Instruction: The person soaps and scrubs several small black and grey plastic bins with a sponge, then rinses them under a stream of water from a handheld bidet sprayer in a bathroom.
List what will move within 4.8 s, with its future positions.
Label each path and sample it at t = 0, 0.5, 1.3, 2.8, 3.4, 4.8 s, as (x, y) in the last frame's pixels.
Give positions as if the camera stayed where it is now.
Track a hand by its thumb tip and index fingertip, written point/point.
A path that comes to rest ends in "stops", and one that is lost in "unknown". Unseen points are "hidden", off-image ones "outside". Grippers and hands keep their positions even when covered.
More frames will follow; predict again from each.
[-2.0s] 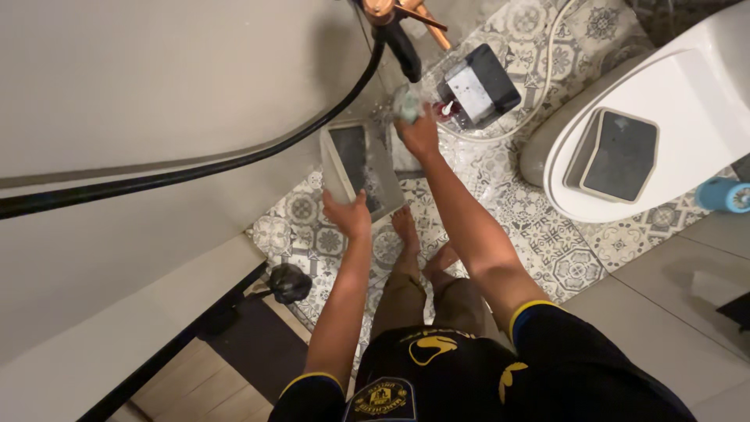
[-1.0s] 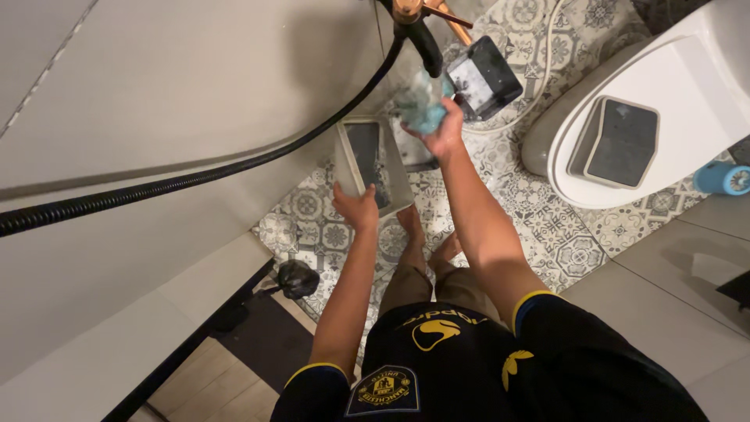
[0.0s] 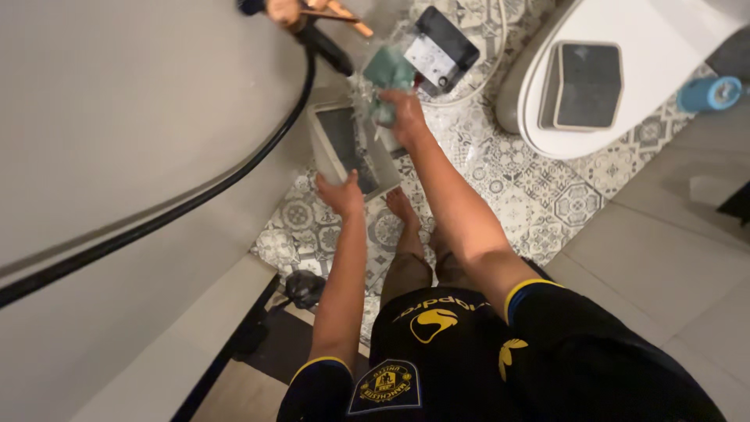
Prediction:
grey swing-top bin lid: (353, 149) (388, 150) (385, 159) (456, 130) (524, 142) (380, 164)
teal sponge cloth: (389, 75) (471, 145) (484, 175) (516, 184) (737, 233) hidden
left hand: (355, 172)/(318, 175) (386, 169)/(350, 162) (383, 177)/(348, 170) (447, 162)/(424, 132) (520, 167)/(499, 149) (379, 185)/(349, 186)
right hand: (387, 95)/(387, 86) (463, 151)/(468, 141) (475, 170)/(477, 175) (510, 177)/(512, 189) (739, 252)/(735, 248) (426, 117)/(423, 119)

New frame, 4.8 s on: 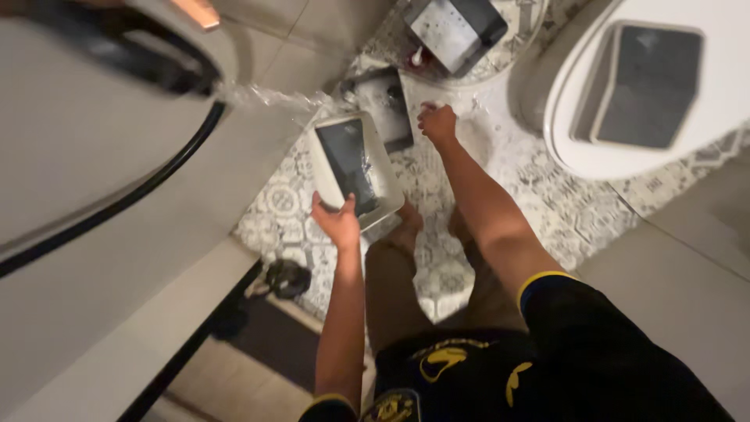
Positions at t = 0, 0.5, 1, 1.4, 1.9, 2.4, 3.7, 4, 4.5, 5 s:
grey swing-top bin lid: (355, 168) (339, 127) (318, 152) (286, 197) (277, 205) (288, 194) (519, 192) (718, 229) outside outside
red soap pump bottle: (417, 57) (420, 60) (417, 76) (319, 100) (297, 118) (267, 135) (679, 310) outside outside outside
left hand: (351, 194)/(315, 192) (341, 156)/(316, 154) (325, 178)/(289, 185) (296, 226)/(255, 237) (283, 233)/(241, 238) (284, 222)/(249, 223) (498, 221)/(475, 172) (663, 261)/(692, 204) outside outside
right hand: (422, 109)/(419, 110) (408, 58)/(416, 60) (385, 82)/(398, 84) (319, 106)/(326, 94) (317, 91)/(322, 72) (315, 73)/(327, 69) (605, 261)/(611, 260) outside outside outside

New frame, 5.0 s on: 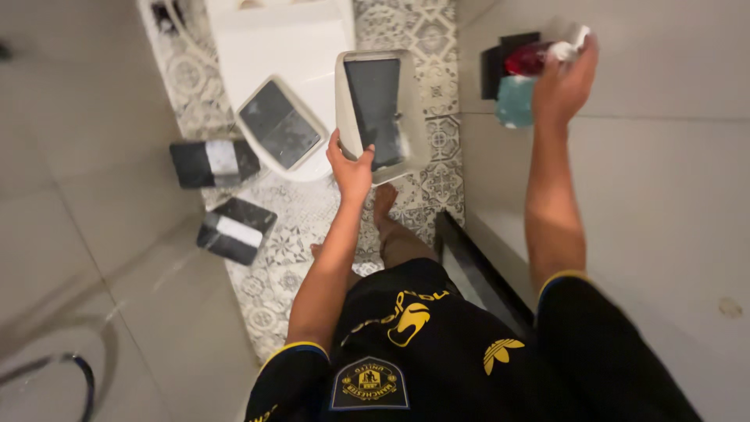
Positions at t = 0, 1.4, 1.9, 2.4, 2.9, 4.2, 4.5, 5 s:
grey swing-top bin lid: (381, 114) (148, 309) (131, 304) (137, 274) (133, 265) (83, 279) (85, 283) (118, 275)
red soap pump bottle: (533, 57) (377, 219) stops
left hand: (370, 147)/(335, 130) (170, 339)/(142, 355) (173, 329)/(141, 334) (179, 285)/(173, 280) (148, 287)/(162, 283) (139, 316)/(128, 314) (144, 300)/(140, 302) (117, 294)/(131, 297)
right hand: (556, 59)/(591, 38) (169, 272)/(163, 267) (145, 282)/(131, 273) (118, 274)/(101, 251) (115, 261)/(110, 232) (118, 261)/(117, 237) (98, 271)/(116, 247) (142, 273)/(150, 262)

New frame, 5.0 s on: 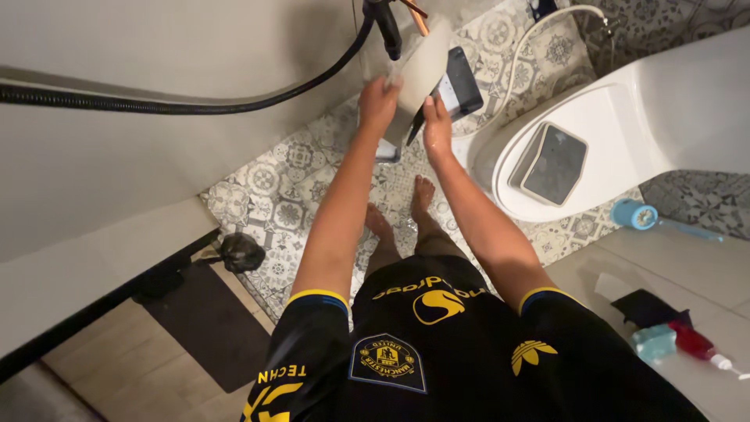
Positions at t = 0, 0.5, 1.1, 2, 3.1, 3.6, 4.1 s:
grey swing-top bin lid: (416, 73) (414, 103) (398, 121) (400, 117) (403, 89) (416, 108) (399, 149)
left hand: (401, 79)/(389, 90) (365, 104)/(373, 105) (336, 114)/(346, 120) (357, 127)/(351, 110) (338, 81)/(340, 75) unknown
right hand: (428, 98)/(426, 96) (393, 85)/(408, 65) (436, 76)/(439, 79) (449, 65)/(449, 67) (438, 95)/(418, 105) (395, 118)/(445, 114) (417, 146)/(432, 151)

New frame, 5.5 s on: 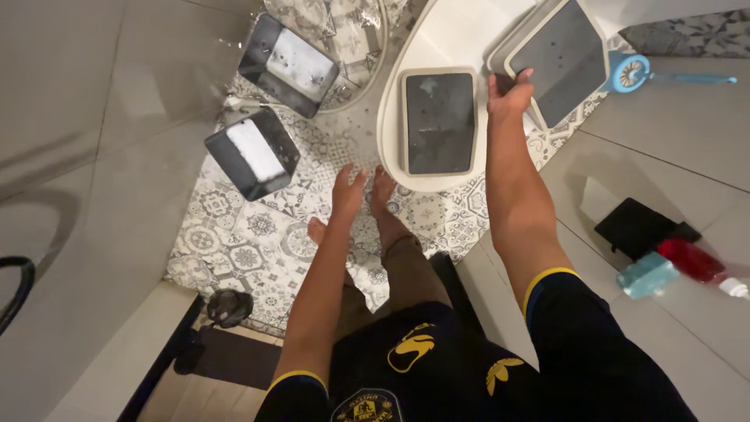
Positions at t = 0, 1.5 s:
grey swing-top bin lid: (553, 61) (454, 117)
small black plastic bin: (288, 64) (317, 89)
left hand: (364, 172)/(352, 165) (289, 180)/(287, 178)
right hand: (534, 67)/(516, 65) (330, 133)/(329, 130)

